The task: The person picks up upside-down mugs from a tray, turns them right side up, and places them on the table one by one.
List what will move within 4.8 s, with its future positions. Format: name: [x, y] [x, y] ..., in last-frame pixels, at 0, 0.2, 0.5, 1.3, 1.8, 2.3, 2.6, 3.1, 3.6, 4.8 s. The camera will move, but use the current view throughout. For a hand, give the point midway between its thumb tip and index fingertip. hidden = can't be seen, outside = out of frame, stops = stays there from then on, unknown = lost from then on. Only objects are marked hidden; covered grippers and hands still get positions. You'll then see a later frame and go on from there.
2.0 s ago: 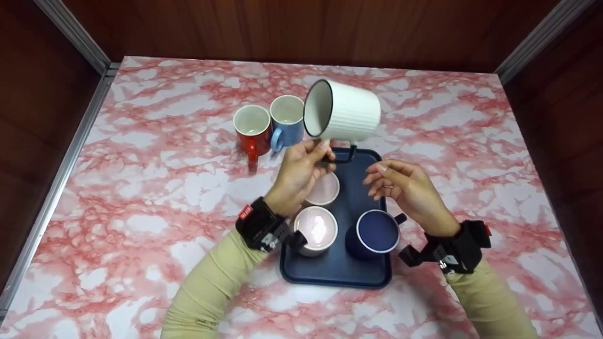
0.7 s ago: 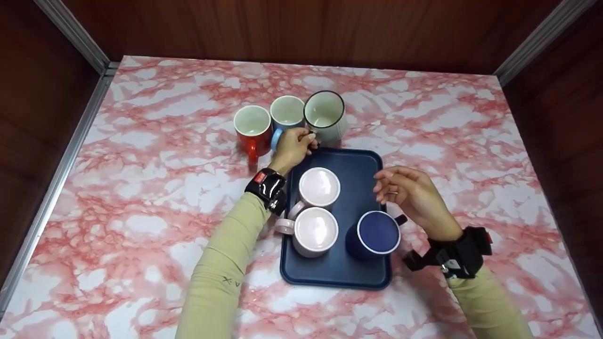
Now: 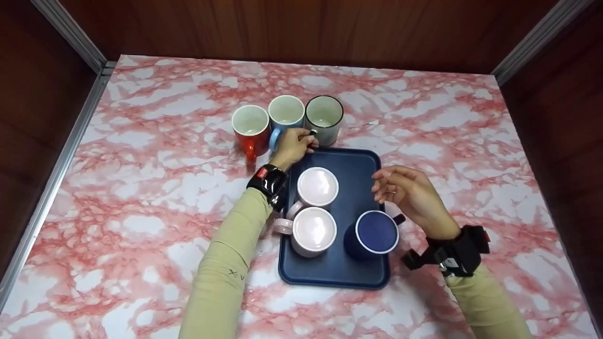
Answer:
left hand: [319, 134] [321, 133] [320, 134] [323, 140] [313, 148] [300, 184] [301, 197] [304, 206] [303, 202] [307, 185]
right hand: [383, 171] [382, 172] [380, 172] [386, 170] [390, 170] [393, 173] [388, 183] [381, 194] stops

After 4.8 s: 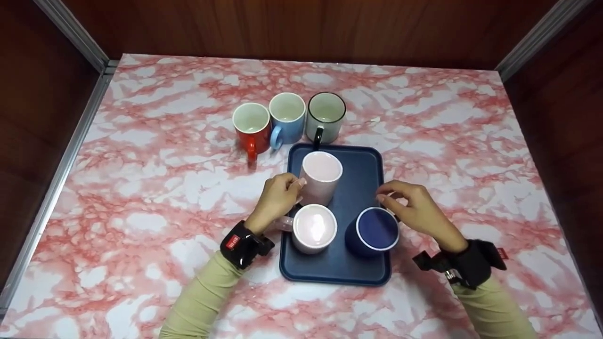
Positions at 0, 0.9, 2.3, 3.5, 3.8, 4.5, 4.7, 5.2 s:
pale pink mug: [320, 177] [330, 158] [361, 165] [369, 162] [383, 149] [394, 124] [393, 119] [384, 117]
left hand: [308, 182] [314, 166] [342, 182] [353, 190] [340, 179] [293, 169] [286, 172] [272, 172]
right hand: [382, 194] [370, 201] [352, 202] [379, 197] [397, 184] [410, 153] [408, 145] [398, 136]

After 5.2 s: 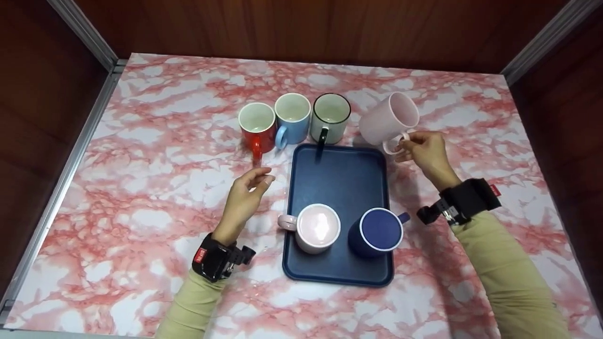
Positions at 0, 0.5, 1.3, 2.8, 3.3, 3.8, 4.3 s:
pale pink mug: [389, 119] [378, 120] [370, 122] stops
left hand: [277, 171] [272, 177] [273, 183] [279, 189] stops
right hand: [403, 138] [393, 135] [385, 136] [376, 143] [376, 148] [392, 154] [398, 166]

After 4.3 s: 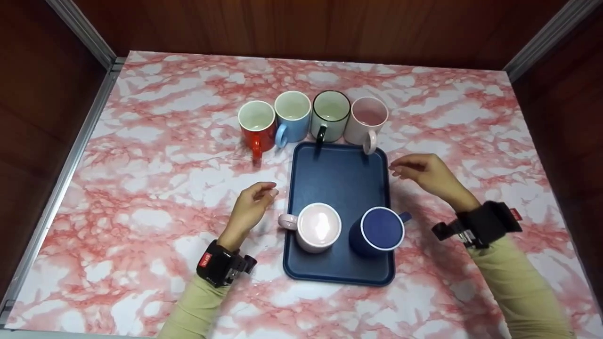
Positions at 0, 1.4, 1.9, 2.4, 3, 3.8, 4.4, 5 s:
navy blue mug: [378, 232] [378, 232] [378, 232] [378, 232] [376, 232] [381, 219] [390, 202] [395, 184]
left hand: [281, 185] [332, 194] [341, 203] [349, 208] [351, 209] [344, 204] [342, 203] [355, 208]
right hand: [399, 164] [406, 210] [404, 220] [402, 222] [404, 221] [415, 223] [417, 215] [407, 208]

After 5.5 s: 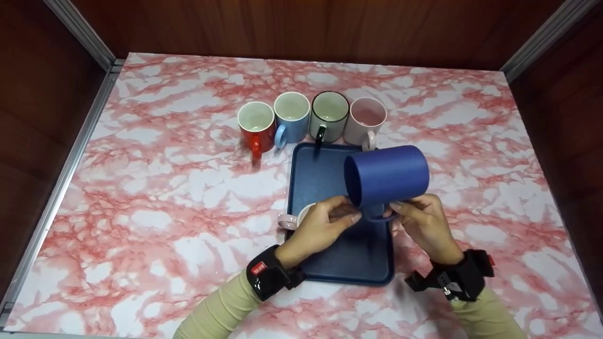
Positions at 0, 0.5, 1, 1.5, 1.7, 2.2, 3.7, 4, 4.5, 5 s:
navy blue mug: [386, 176] [378, 173] [375, 172] [371, 174] [374, 179] [395, 182] [411, 146] [412, 142] [412, 137] [406, 134]
left hand: [364, 209] [370, 200] [365, 202] [370, 203] [374, 204] [394, 201] [411, 155] [414, 152] [416, 151] [411, 149]
right hand: [396, 201] [384, 199] [379, 202] [400, 199] [417, 190] [436, 183] [435, 186] stops

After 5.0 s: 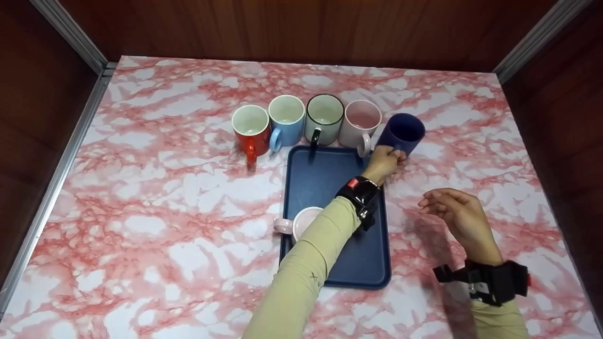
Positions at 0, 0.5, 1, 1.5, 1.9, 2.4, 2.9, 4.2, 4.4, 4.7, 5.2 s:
left hand: [406, 151] [401, 147] [402, 139] [404, 141] [417, 149] [427, 167] [417, 179] [329, 203] [316, 208] [303, 216] [298, 225]
right hand: [434, 190] [435, 190] [434, 191] [433, 191] [427, 189] [405, 193] [378, 204] [356, 215] [353, 216] stops

